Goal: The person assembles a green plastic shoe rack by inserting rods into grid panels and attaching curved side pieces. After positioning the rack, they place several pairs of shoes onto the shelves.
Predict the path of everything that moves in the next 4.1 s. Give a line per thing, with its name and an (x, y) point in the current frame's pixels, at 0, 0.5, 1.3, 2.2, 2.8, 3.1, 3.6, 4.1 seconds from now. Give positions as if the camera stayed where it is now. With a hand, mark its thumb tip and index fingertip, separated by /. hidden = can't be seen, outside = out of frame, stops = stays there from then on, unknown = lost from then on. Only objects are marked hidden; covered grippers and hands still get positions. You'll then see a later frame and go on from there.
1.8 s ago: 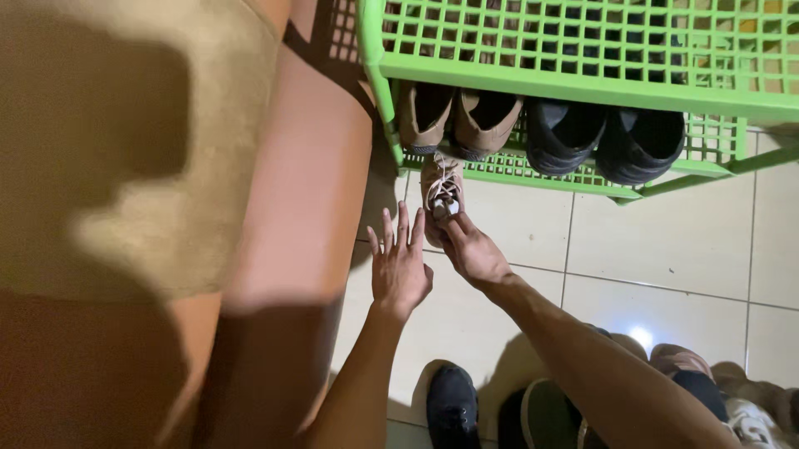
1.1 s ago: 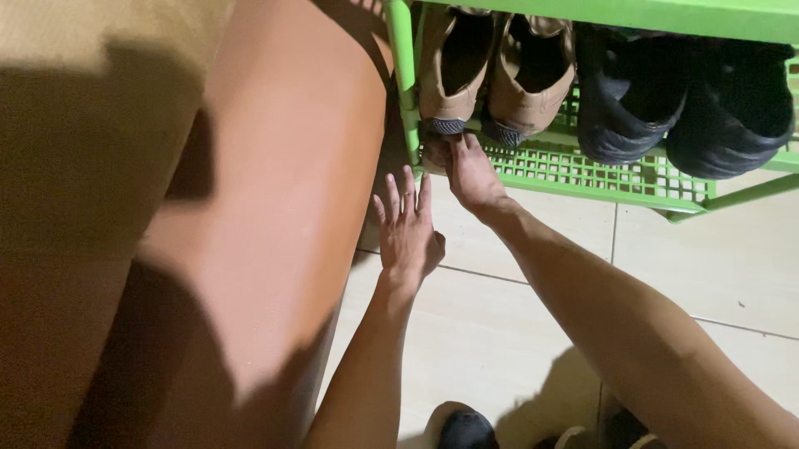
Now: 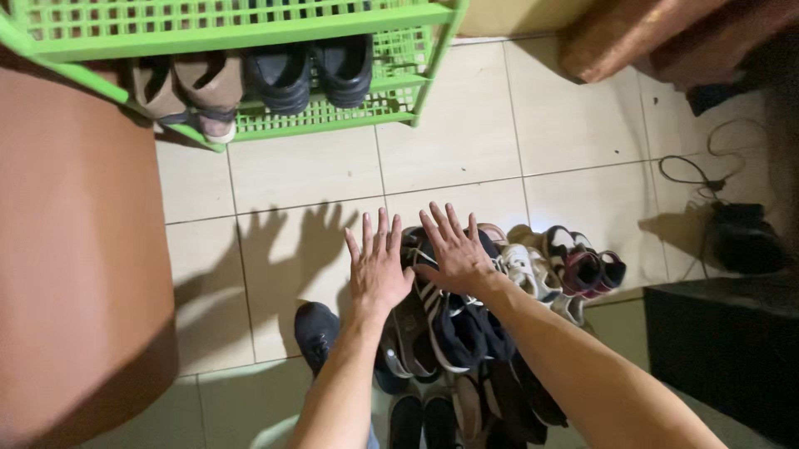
small pink lace-up sneaker: hidden (582, 381) (600, 364) (506, 292) (336, 188) (300, 147) (284, 132) (274, 142)
left hand: (411, 271)/(394, 216) (526, 356)/(527, 299) (561, 406)/(576, 358) (487, 334)/(499, 331) (330, 264)/(315, 212) (292, 221)/(271, 172) (297, 203)/(276, 162) (311, 220)/(283, 178)
right hand: (417, 269)/(426, 211) (558, 351)/(574, 308) (605, 416)/(591, 386) (528, 386)/(505, 351) (356, 264)/(353, 231) (310, 204)/(303, 166) (293, 159)/(281, 125) (306, 196)/(287, 154)

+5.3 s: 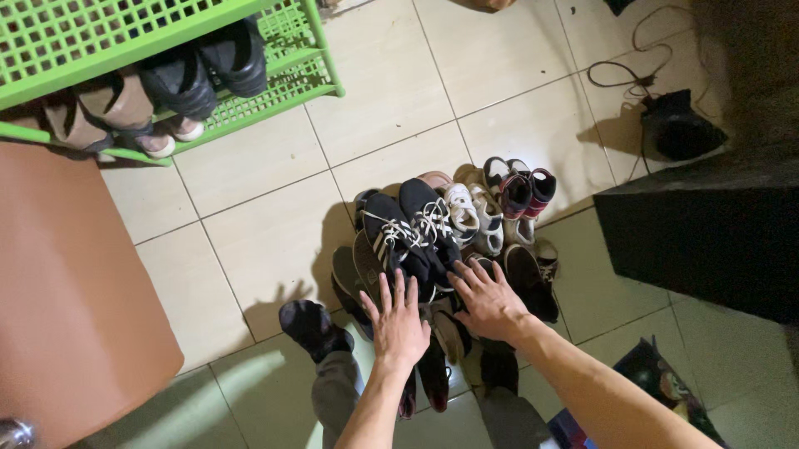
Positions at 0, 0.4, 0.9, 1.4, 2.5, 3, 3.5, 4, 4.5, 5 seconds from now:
pair of black sneakers with white stripes: (413, 237) (413, 237) (413, 237) (413, 237) (413, 237) (413, 237) (413, 237) (405, 239) (412, 234) (448, 249)
left hand: (425, 324)/(410, 278) (449, 356)/(439, 308) (472, 372)/(461, 326) (464, 388)/(442, 346) (397, 374)/(380, 341) (381, 329)/(365, 306) (392, 295)/(362, 285) (378, 300)/(366, 274) (375, 301)/(377, 273) (370, 298)/(366, 275)
right hand: (458, 318)/(452, 272) (470, 353)/(473, 312) (511, 372)/(516, 334) (507, 375)/(502, 337) (420, 353)/(424, 324) (396, 312)/(391, 296) (397, 313)/(401, 308) (420, 261)/(435, 248) (441, 260)/(449, 253) (463, 276)/(471, 270)

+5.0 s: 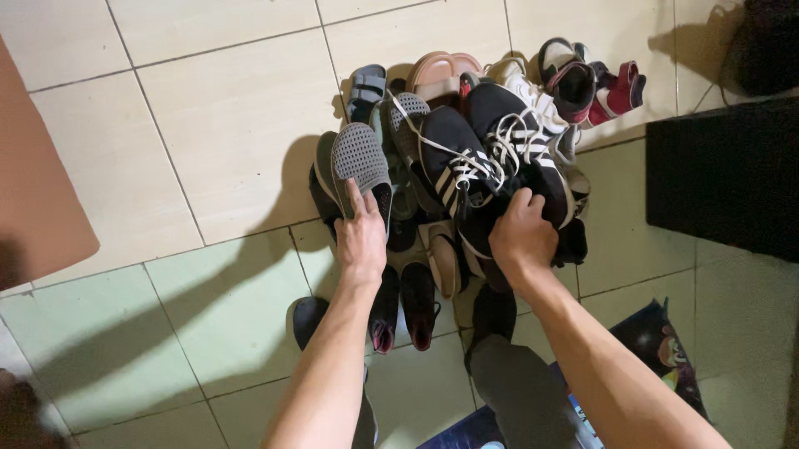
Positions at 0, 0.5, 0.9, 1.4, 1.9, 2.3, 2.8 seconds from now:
gray perforated slip-on shoe: (362, 177) (346, 204) (263, 197) outside outside outside outside
left hand: (364, 228)/(362, 195) (342, 248)/(341, 201) (313, 247)/(276, 180) (141, 128)/(38, 10) (8, 42)/outside (6, 23)/outside (7, 21)/outside
right hand: (505, 215)/(519, 209) (479, 236)/(499, 215) (367, 323)/(347, 255) (218, 214)/(196, 144) (103, 49)/outside (77, 16)/outside outside

